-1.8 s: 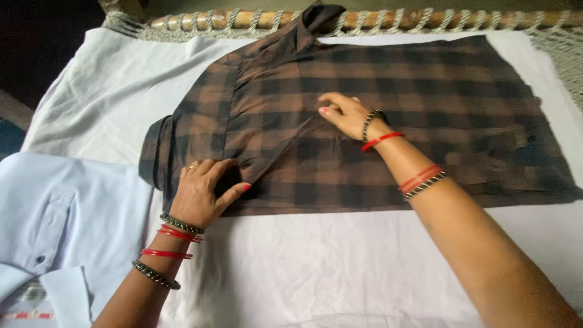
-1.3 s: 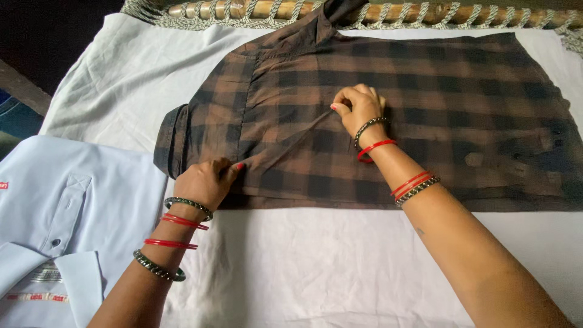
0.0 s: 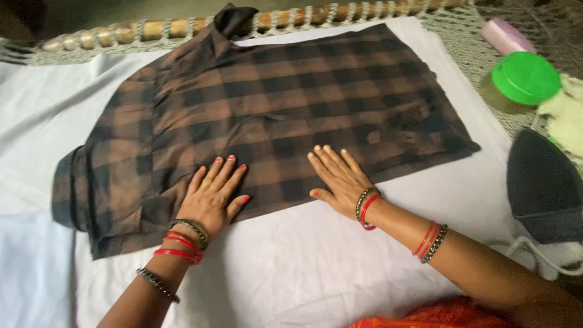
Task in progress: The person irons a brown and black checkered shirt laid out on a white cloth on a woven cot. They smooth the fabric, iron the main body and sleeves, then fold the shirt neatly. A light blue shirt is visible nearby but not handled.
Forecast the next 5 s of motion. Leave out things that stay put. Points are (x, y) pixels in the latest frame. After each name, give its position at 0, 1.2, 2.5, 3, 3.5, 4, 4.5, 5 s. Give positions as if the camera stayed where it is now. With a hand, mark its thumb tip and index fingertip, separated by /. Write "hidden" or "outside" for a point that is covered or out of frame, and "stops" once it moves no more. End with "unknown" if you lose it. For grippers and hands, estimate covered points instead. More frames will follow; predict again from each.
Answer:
brown and black checkered shirt: (264, 137) (264, 137) (267, 138) (253, 129) (271, 151) (275, 148) (264, 145) (286, 149)
left hand: (247, 198)/(242, 165) (247, 201)/(235, 168) (248, 194)/(239, 165) (193, 169)/(204, 165) (218, 167)/(184, 146) (167, 126)/(160, 124) outside (80, 149)/(62, 143)
right hand: (311, 192)/(312, 154) (234, 56)/(232, 40) (250, 59)/(232, 37) (213, 197)/(202, 188) (386, 98)/(379, 78) (371, 98)/(373, 80) (386, 86)/(385, 76) (432, 104)/(423, 97)

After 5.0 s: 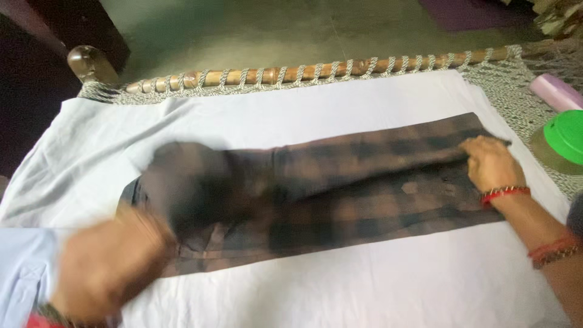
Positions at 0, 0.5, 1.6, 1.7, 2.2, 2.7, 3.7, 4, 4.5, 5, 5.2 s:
brown and black checkered shirt: (314, 196) (331, 203) (307, 203) (308, 203) (328, 195) (313, 199) (313, 199) (314, 203) (305, 191) (305, 183) (308, 179)
left hand: (137, 193)/(124, 185) (164, 174)/(165, 194) (166, 157)/(169, 169) (165, 158)/(168, 169) (155, 148)/(158, 152) (117, 193)/(92, 185) (126, 214)/(116, 215) (170, 168)/(167, 178) (160, 154)/(164, 162) (159, 151)/(163, 159) (160, 148)/(160, 153)
right hand: (474, 153)/(464, 146) (427, 175)/(411, 166) (466, 119)/(486, 125) (468, 118)/(488, 122) (452, 118)/(467, 110) (378, 126)/(383, 110) (253, 135)/(252, 128) (311, 216)/(312, 208) (294, 241)/(291, 214) (318, 197)/(327, 200) (322, 182)/(327, 184)

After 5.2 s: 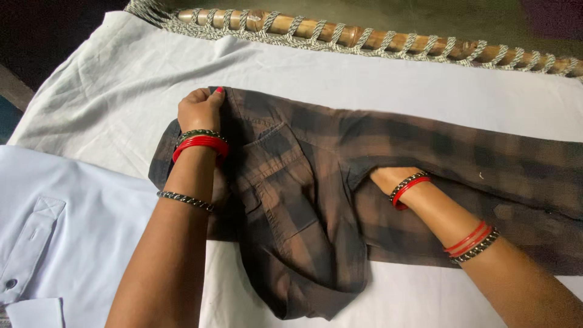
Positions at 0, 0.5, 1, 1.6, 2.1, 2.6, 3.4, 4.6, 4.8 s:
brown and black checkered shirt: (373, 169) (346, 183) (363, 184) (363, 184) (363, 184) (363, 184) (366, 184) (381, 191) (391, 190)
left hand: (221, 93)/(218, 100) (234, 106)/(217, 84) (372, 171)/(374, 145) (386, 189)/(384, 154) (385, 193)/(381, 157) (383, 193)/(378, 158) (368, 170)/(358, 138) (278, 146)/(260, 114) (267, 167)/(254, 135)
right hand: (378, 175)/(380, 177) (511, 177)/(518, 175) outside (566, 180)/outside (484, 174)/(480, 167) outside (552, 173)/(575, 163) unknown

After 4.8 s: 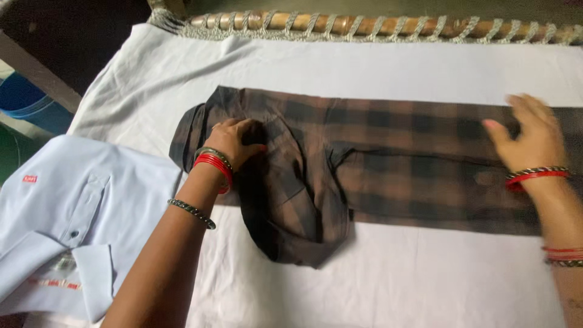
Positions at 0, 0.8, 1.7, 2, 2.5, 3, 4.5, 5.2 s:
brown and black checkered shirt: (378, 164) (371, 180) (368, 164) (359, 163) (358, 163) (377, 156) stops
left hand: (261, 149)/(250, 122) (343, 112)/(357, 107) (316, 178)/(317, 154) (355, 192)/(361, 178) (353, 192)/(360, 184) (360, 201)/(360, 185) (309, 145)/(296, 117) (260, 140)/(242, 114)
right hand: (490, 128)/(513, 110) (394, 135)/(399, 110) (553, 130)/(554, 129) (561, 143)/(576, 122) (546, 170)/(537, 155) (454, 146)/(454, 125) (344, 140)/(348, 118) (433, 143)/(443, 120)

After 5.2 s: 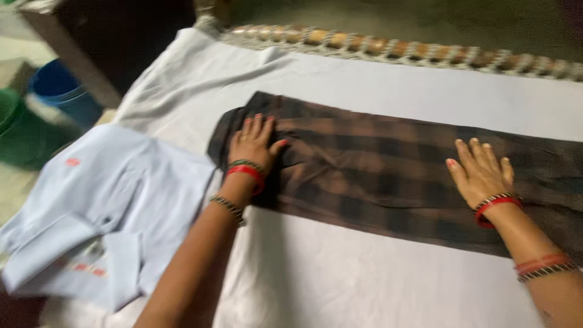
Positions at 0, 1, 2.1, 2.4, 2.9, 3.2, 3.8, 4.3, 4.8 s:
white and grey electric iron: outside outside outside outside outside outside (421, 181) (351, 140) (310, 115)
left hand: (285, 141)/(269, 115) (498, 202)/(515, 163) outside (451, 254)/(449, 220) (366, 229)/(363, 204) (366, 237)/(362, 213) (319, 188)/(307, 158) (296, 188)/(286, 157) (290, 183)/(279, 155)
right hand: (450, 162)/(460, 141) outside outside outside outside outside (432, 162)/(437, 143) (362, 126)/(364, 111) (322, 102)/(323, 85)

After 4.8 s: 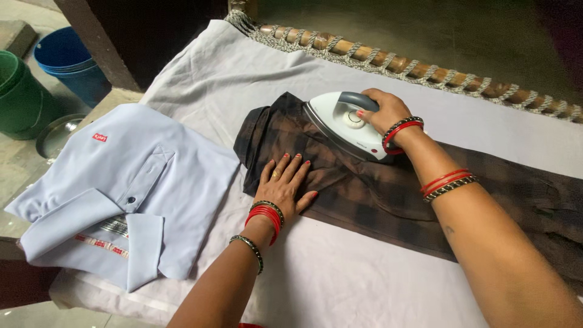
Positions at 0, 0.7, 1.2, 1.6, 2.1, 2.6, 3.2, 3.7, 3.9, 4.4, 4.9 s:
white and grey electric iron: (349, 126) (333, 110) (311, 103) (352, 123) (379, 151) (396, 141) (472, 157) (535, 174) (514, 170) (448, 179) (402, 166)
right hand: (358, 114)/(361, 98) (344, 99)/(347, 83) (318, 91)/(320, 74) (363, 110)/(364, 94) (395, 142)/(397, 125) (410, 132)/(416, 114) (480, 148)/(492, 135) (537, 161)/(558, 157) (510, 157)/(523, 156) (438, 174)/(449, 169) (395, 159)/(406, 151)

